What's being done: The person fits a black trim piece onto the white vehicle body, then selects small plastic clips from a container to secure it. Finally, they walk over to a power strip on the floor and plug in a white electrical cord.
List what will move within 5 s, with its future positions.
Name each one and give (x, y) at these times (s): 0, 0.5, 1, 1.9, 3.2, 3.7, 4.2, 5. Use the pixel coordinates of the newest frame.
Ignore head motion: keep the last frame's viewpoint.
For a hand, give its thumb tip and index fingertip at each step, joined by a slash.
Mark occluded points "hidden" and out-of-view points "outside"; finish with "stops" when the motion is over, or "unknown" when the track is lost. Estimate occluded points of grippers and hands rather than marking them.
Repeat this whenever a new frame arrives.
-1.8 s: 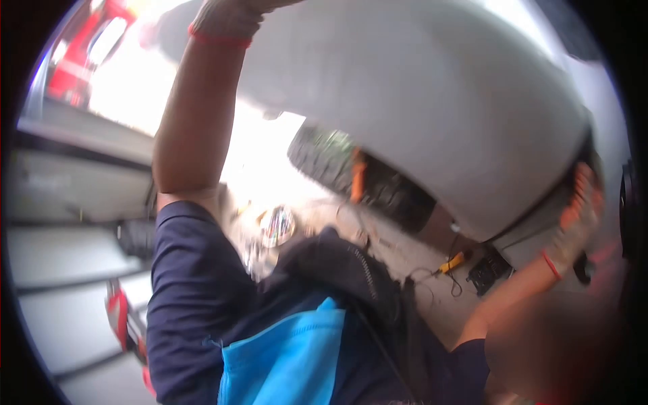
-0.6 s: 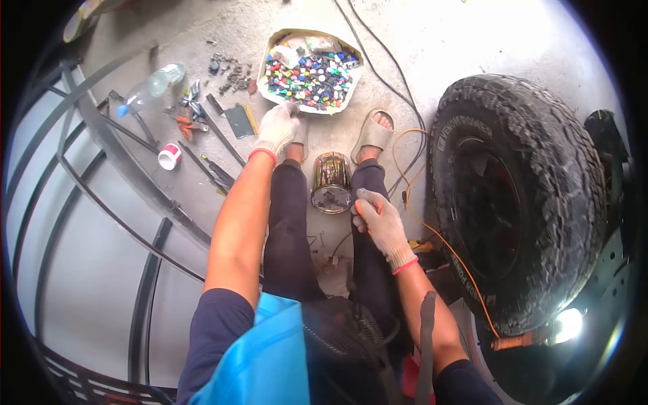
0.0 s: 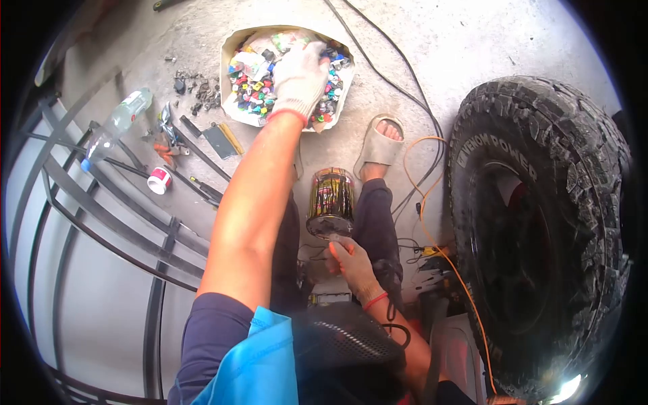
left hand: (327, 57)/(319, 47) (327, 70)/(317, 56) (313, 138)/(300, 117) (279, 102)/(265, 97) (295, 105)/(284, 87) (301, 116)/(292, 99) (318, 108)/(315, 99) (305, 95)/(301, 93)
right hand: (333, 240)/(328, 234) (339, 234)/(336, 224) (324, 171)/(323, 152) (319, 192)/(312, 185) (327, 185)/(319, 182) (327, 186)/(320, 180) (328, 185)/(321, 180) (334, 183)/(326, 177)

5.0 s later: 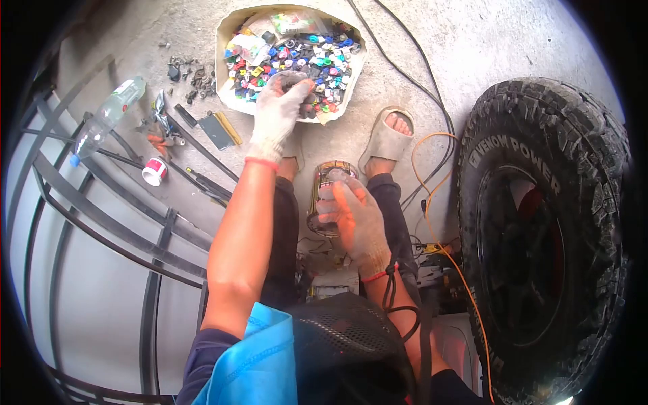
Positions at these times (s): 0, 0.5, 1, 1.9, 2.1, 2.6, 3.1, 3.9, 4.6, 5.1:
small dark plastic clip: hidden (345, 159) (356, 169) (359, 169) (355, 169) hidden hidden hidden hidden hidden
left hand: (309, 82)/(305, 80) (331, 155)/(341, 129) (347, 171)/(356, 150) (327, 119)/(326, 114) (290, 87)/(287, 85) (299, 82)/(289, 72) (312, 77)/(298, 69) (313, 113)/(315, 109) (327, 75)/(318, 50) (323, 108)/(319, 83)
right hand: (340, 181)/(331, 174) (356, 175)/(348, 162) (365, 175)/(354, 165) (357, 178)/(358, 165) (353, 179)/(354, 165) (350, 176)/(347, 165) (346, 175)/(343, 164) (347, 174)/(344, 162) stops

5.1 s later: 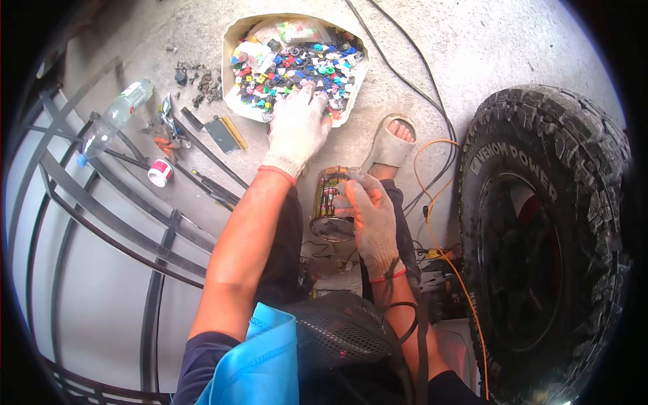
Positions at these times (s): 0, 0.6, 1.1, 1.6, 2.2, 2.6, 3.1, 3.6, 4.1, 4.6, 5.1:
small dark plastic clip: hidden hidden (500, 21) (533, 266) (486, 99) hidden hidden hidden hidden hidden hidden
left hand: (327, 115)/(322, 91) (357, 126)/(349, 109) (331, 80)/(333, 74) (329, 71)/(335, 59) (280, 74)/(293, 49) (175, 283)/(176, 256) (251, 390)/(261, 360) (389, 366)/(397, 356) (414, 344)/(417, 335) (420, 350)/(423, 344) (414, 337)/(417, 331)
right hand: (353, 180)/(346, 171) (432, 144)/(422, 128) (508, 58)/(484, 28) (500, 317)/(540, 207) (486, 135)/(482, 97) (432, 373)/(426, 364) (313, 360)/(305, 356) (319, 351)/(315, 351) (306, 350)/(304, 344) (324, 351)/(323, 347) (303, 335)/(296, 333)

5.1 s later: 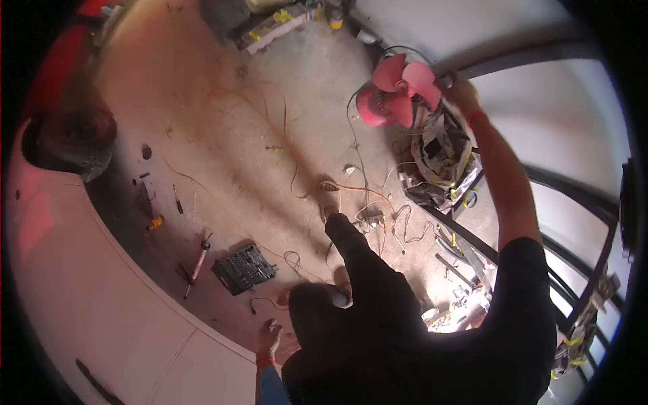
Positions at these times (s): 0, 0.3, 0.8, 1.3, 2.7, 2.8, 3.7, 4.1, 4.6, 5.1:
pink pedestal fan: (397, 91) (398, 96) (382, 99) (377, 103) (381, 115) stops
white electrical plug with cord: (349, 169) (349, 169) (349, 169) (349, 169) (349, 169) (349, 169) (351, 171) (352, 171) (400, 214) (387, 225)
left hand: (279, 324)/(272, 317) (258, 302)/(257, 298) (237, 250)/(236, 251) (267, 203)/(264, 199) (356, 116)/(358, 103) (357, 115)/(360, 105) (350, 170)/(352, 173) (352, 170)/(358, 169) (400, 212)/(401, 210) (389, 225)/(389, 220)
right hand: (436, 81)/(447, 71) (425, 65)/(432, 59) (398, 88)/(390, 68) (392, 99)/(387, 74) (330, 265)/(329, 267) (332, 260)/(331, 263) (383, 225)/(385, 233) (375, 227)/(384, 225) (374, 227)/(384, 224) (376, 227)/(382, 230)

